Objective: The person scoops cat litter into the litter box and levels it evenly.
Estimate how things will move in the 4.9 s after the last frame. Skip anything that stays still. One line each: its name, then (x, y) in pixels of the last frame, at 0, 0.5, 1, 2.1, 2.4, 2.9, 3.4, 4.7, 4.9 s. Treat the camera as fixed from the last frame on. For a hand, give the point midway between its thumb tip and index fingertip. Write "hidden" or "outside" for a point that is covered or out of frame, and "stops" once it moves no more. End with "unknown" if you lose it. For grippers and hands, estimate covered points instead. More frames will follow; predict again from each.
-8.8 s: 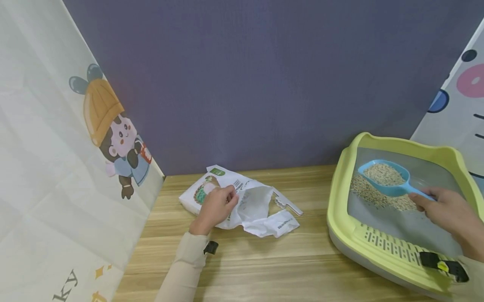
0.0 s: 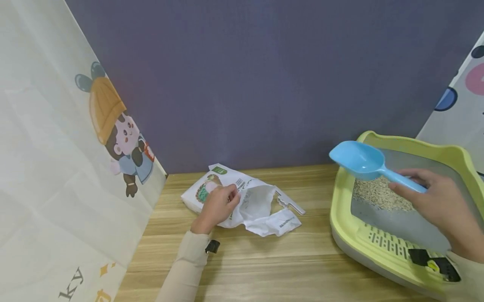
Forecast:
blue plastic litter scoop: (365, 163) (307, 197) (283, 202) (264, 204) (261, 203) (255, 200) (253, 197) (255, 200) (255, 201)
right hand: (397, 180) (336, 204) (305, 207) (279, 205) (277, 206) (266, 201) (260, 195) (273, 212) (274, 214)

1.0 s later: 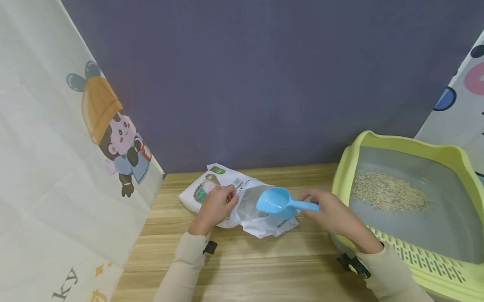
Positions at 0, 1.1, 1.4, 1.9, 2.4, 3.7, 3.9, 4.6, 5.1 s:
blue plastic litter scoop: (281, 203) (261, 205) (258, 204) (252, 200) (250, 198) (253, 200) (253, 201) (256, 203) (262, 203)
right hand: (302, 208) (276, 205) (274, 207) (263, 202) (257, 195) (271, 213) (271, 214) (277, 218) (285, 216)

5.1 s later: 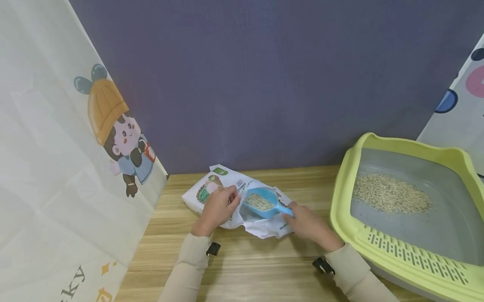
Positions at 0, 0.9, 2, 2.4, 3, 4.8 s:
blue plastic litter scoop: (265, 203) (277, 203) (316, 175) (330, 169) (350, 159) hidden
right hand: (288, 216) (305, 216) (345, 192) (358, 187) (380, 181) unknown

